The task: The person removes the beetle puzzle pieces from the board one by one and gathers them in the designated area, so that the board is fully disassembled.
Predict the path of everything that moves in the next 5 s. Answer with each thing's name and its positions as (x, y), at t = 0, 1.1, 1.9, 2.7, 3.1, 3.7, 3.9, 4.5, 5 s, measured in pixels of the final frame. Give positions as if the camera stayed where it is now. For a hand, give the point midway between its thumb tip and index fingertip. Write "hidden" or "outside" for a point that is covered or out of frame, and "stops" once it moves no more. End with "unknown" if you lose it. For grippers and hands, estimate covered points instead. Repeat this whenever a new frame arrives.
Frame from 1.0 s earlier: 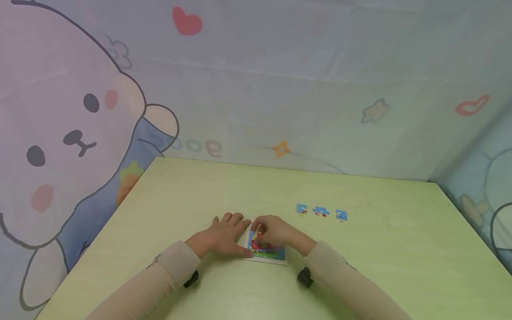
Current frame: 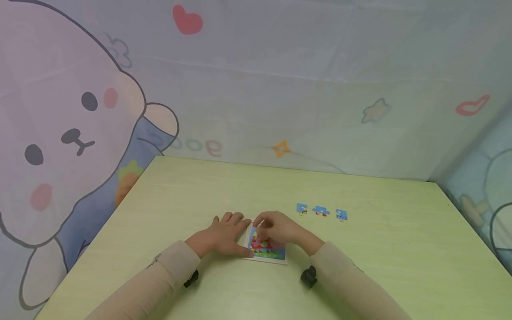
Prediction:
blue, yellow and red puzzle piece: (254, 234) (288, 226) (297, 227) (300, 228) stops
right hand: (254, 226) (285, 219) (294, 219) (296, 220) (296, 220) (293, 215) (286, 214) (268, 222) (264, 229)

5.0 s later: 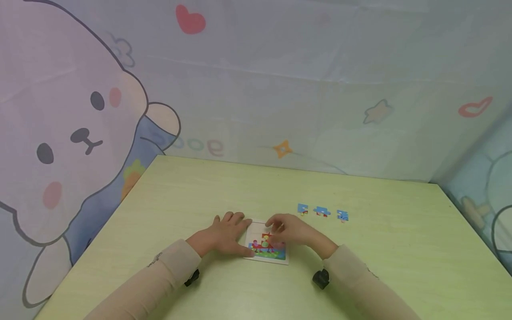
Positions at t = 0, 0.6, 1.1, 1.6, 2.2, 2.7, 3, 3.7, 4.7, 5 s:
red and yellow puzzle piece: (266, 239) (267, 239) (267, 239) (267, 239) (268, 236) (267, 236) (271, 233) (300, 226) (323, 229) (325, 230)
right hand: (265, 229) (264, 234) (262, 237) (262, 238) (264, 233) (265, 229) (270, 226) (295, 219) (317, 222) (318, 223)

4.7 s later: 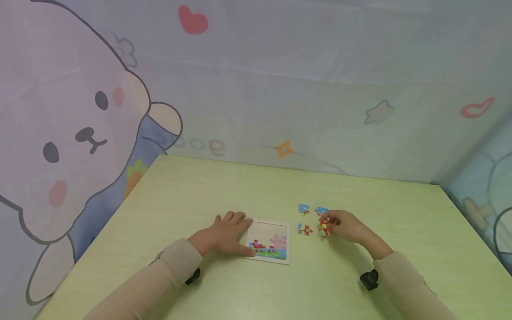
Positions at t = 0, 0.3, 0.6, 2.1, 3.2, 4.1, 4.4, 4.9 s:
right hand: (318, 222) (319, 223) (318, 224) (305, 216) (274, 232) (275, 237) (274, 237) (275, 233)

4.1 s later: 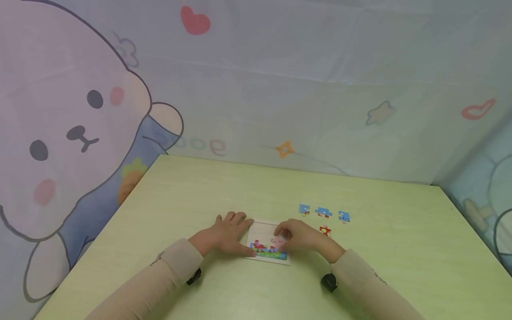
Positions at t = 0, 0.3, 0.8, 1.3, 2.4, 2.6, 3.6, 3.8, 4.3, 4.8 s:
pink puzzle piece: (278, 241) (279, 241) (279, 240) (280, 240) (341, 235) (343, 236) (346, 236) stops
right hand: (275, 238) (275, 237) (276, 234) (279, 230) (333, 225) (336, 227) (338, 228) (337, 225) (308, 215) (273, 225)

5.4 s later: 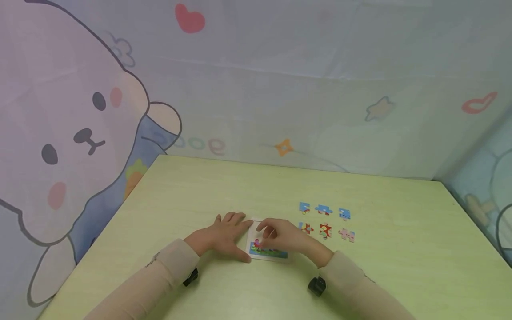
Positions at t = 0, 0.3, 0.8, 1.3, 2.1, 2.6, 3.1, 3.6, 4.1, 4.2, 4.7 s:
blue, green and magenta corner puzzle piece: (256, 247) (256, 247) (255, 246) (256, 246) (255, 245) (255, 245) (263, 243) (290, 239) (302, 245) stops
right hand: (257, 233) (255, 238) (254, 242) (254, 242) (254, 239) (253, 238) (261, 234) (286, 231) (296, 236) stops

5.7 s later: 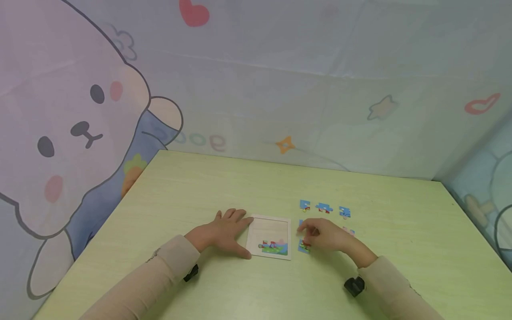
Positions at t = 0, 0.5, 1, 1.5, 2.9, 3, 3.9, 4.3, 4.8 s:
green and blue edge puzzle piece: (269, 248) (269, 248) (269, 248) (269, 248) (267, 248) (267, 248) (268, 246) (280, 246) (304, 245)
right hand: (296, 232) (282, 229) (269, 233) (264, 238) (265, 242) (265, 242) (266, 235) (279, 232) (299, 235)

